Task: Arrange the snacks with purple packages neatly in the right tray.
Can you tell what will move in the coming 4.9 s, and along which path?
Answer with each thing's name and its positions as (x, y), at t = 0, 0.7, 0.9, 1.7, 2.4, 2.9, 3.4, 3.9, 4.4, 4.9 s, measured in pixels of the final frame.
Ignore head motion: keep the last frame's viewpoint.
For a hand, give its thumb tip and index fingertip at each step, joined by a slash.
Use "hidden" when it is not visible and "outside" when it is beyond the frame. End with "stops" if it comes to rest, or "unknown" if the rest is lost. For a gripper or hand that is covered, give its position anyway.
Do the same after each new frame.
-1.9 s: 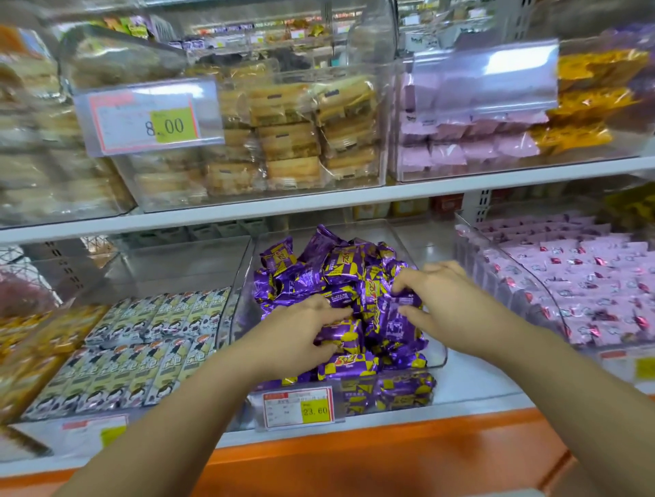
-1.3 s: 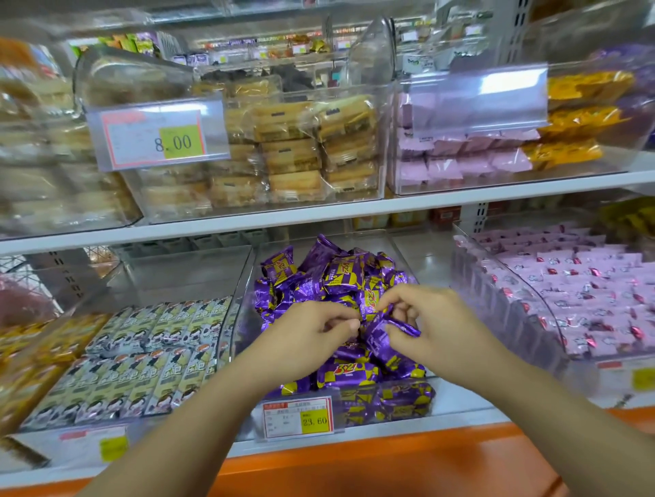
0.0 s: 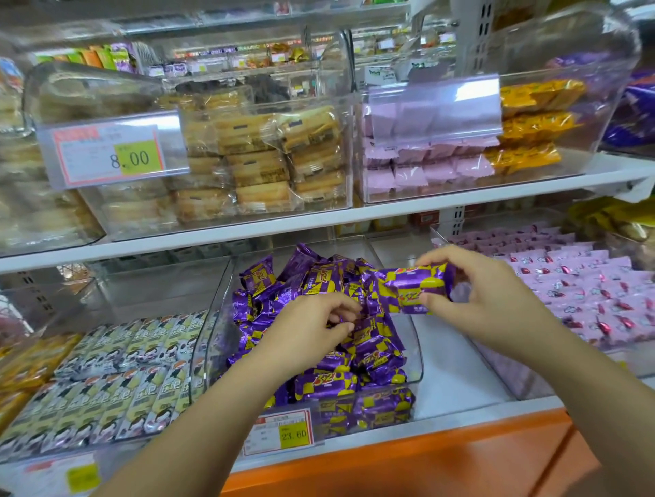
purple and yellow snack packet: (409, 287) (427, 279) (398, 320) (428, 287) (424, 301) (422, 301) (385, 350) (380, 370) (384, 374) (384, 374)
purple and yellow snack packet: (353, 310) (350, 300) (349, 281) (430, 266) (427, 281) (424, 280) (379, 329) (370, 349) stops
purple and yellow snack packet: (322, 279) (322, 279) (322, 279) (322, 279) (322, 279) (322, 279) (322, 279) (322, 279) (322, 279) (343, 319)
left hand: (352, 321)/(364, 306) (356, 296)/(347, 252) (349, 278)/(336, 262) (376, 330)/(381, 320) (383, 368)/(397, 320) (392, 352)/(374, 318) (352, 328)/(362, 319) (338, 326)/(343, 309) (367, 332)/(373, 329) (331, 319)/(336, 277)
right hand: (418, 297)/(414, 271) (438, 287)/(433, 264) (410, 329)/(400, 306) (433, 299)/(428, 250) (433, 310)/(419, 260) (430, 311)/(416, 261) (395, 362)/(361, 324) (376, 375)/(368, 351) (385, 336)/(374, 332) (385, 316)/(374, 308)

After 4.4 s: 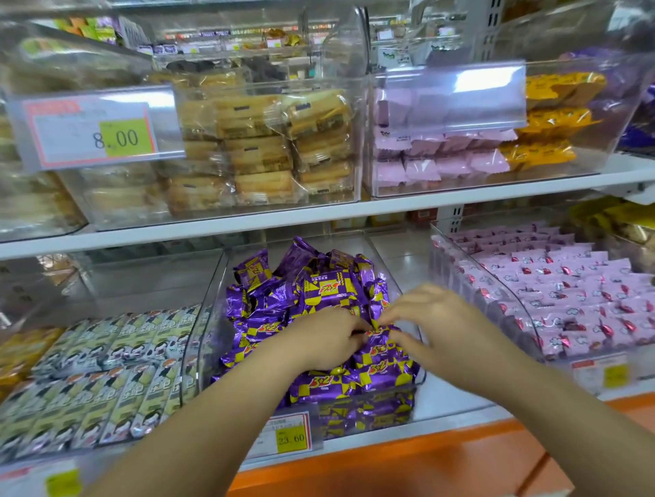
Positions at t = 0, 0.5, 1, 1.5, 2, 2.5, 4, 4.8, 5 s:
purple and yellow snack packet: (325, 292) (344, 317) (337, 321) (364, 257) (361, 264) (347, 301) (285, 328) hidden hidden
left hand: (367, 331)/(373, 327) (330, 317)/(335, 273) (328, 323)/(335, 298) (306, 323)/(314, 312) (313, 327)/(310, 309) (306, 346)/(316, 330) (258, 350)/(258, 320) (352, 311)/(352, 278) (346, 299)/(350, 270)
right hand: (388, 337)/(376, 332) (388, 316)/(376, 307) (350, 319)/(345, 276) (354, 272)/(358, 249) (357, 281)/(358, 255) (358, 303)/(337, 274) (300, 334)/(288, 314) (383, 287)/(354, 277) (375, 281)/(360, 284)

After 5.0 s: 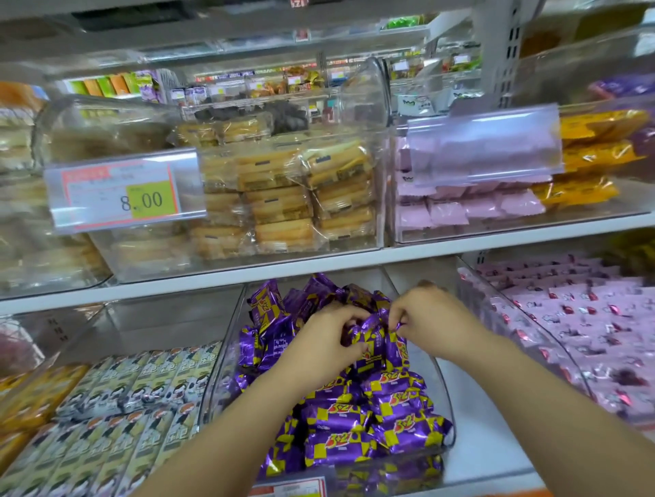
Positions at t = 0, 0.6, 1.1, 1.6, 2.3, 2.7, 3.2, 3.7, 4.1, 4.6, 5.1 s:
purple and yellow snack packet: (395, 343) (389, 311) (363, 318) (375, 315) (367, 322) (380, 328) (388, 359) (388, 360) (386, 366) stops
purple and yellow snack packet: (364, 338) (341, 327) (329, 319) (329, 313) (345, 319) (366, 332) (382, 343) (382, 348) stops
purple and yellow snack packet: hidden hidden hidden hidden hidden hidden hidden hidden (362, 330) (367, 325) (413, 288)
left hand: (368, 341)/(372, 310) (342, 317)/(339, 291) (340, 323)/(334, 294) (344, 320)/(332, 289) (340, 313)/(334, 295) (389, 352)/(384, 305) (384, 371)/(383, 322) (378, 368)/(382, 336) (369, 337)/(350, 331) (363, 334)/(357, 308) (365, 308)/(369, 288)
right hand: (399, 321)/(383, 324) (402, 289)/(414, 296) (385, 315)/(399, 321) (379, 320)/(374, 306) (360, 355)/(368, 318) (411, 343)/(366, 343) (429, 335)/(402, 323) (428, 330)/(397, 329) (405, 331)/(387, 323) (401, 326)/(387, 306) (411, 306)/(414, 295)

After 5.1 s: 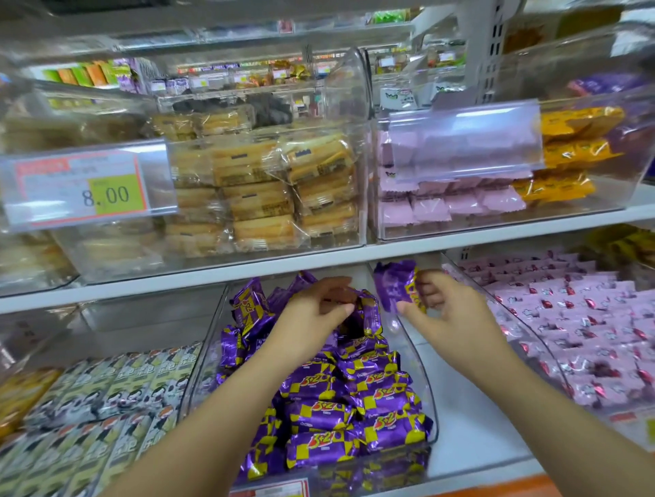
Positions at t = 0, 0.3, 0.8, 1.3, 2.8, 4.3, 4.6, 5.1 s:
purple and yellow snack packet: (397, 285) (425, 312) (418, 326) (413, 322) (410, 320) (381, 371) stops
purple and yellow snack packet: (370, 316) (372, 314) (376, 312) (365, 301) hidden hidden hidden hidden
left hand: (349, 305)/(353, 285) (370, 317)/(366, 305) (383, 329)/(369, 301) (371, 321)/(352, 273) (332, 323)/(325, 292) (350, 308)/(350, 288) (357, 314)/(355, 294) (272, 331)/(286, 328)
right hand: (395, 303)/(398, 292) (422, 324)/(417, 300) (429, 323)/(401, 318) (411, 316)/(408, 288) (409, 315)/(403, 292) (384, 317)/(379, 310) (383, 313)/(377, 302) (382, 324)/(375, 313)

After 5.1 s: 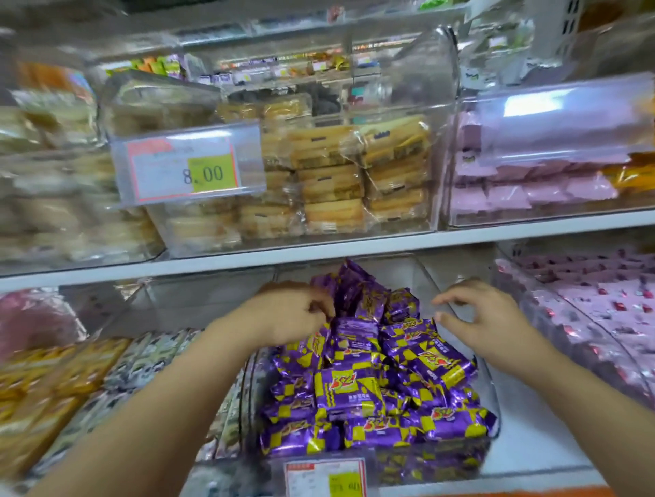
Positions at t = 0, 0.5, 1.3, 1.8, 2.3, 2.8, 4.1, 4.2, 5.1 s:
purple and yellow snack packet: (438, 362) (438, 362) (438, 362) (438, 362) (438, 362) (438, 362) (443, 371) (444, 371) (436, 341)
left hand: (326, 315)/(337, 315) (408, 289)/(409, 282) (379, 314)/(404, 303) (377, 312)/(399, 306) (377, 316)/(398, 282) (380, 278)/(370, 279) (402, 321)/(409, 292) (401, 313)/(406, 282) (352, 404)/(346, 361)
right hand: (436, 316)/(429, 305) (439, 305)/(433, 297) (442, 302)/(432, 299) (440, 301)/(428, 295) (425, 308)/(402, 293) (429, 306)/(407, 291) (431, 364)/(421, 340) (432, 366)/(430, 343) (425, 360)/(434, 325)

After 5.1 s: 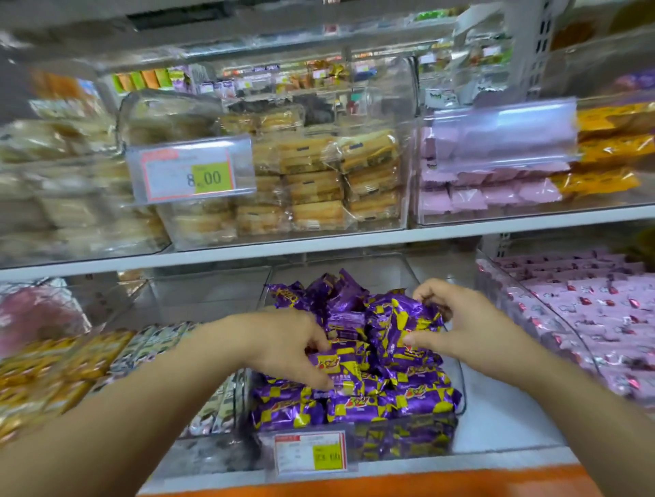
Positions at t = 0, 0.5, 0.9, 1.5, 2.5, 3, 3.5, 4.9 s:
purple and yellow snack packet: (407, 326) (409, 336) (396, 330) (388, 269) (385, 295) (387, 298) (388, 295) hidden
purple and yellow snack packet: (340, 369) (353, 308) (383, 306) (386, 260) (384, 284) (386, 287) (385, 284) hidden
left hand: (334, 382)/(331, 347) (354, 323)/(358, 290) (402, 352)/(394, 290) (388, 270)/(367, 246) (369, 287)/(380, 276) (385, 297)/(383, 282) (358, 295)/(370, 285) (375, 354)/(374, 304)
right hand: (398, 343)/(407, 312) (424, 351)/(416, 325) (398, 347)/(406, 317) (419, 309)/(425, 300) (422, 310)/(425, 305) (421, 309)/(423, 306) (405, 304)/(400, 295) (379, 313)/(398, 311)

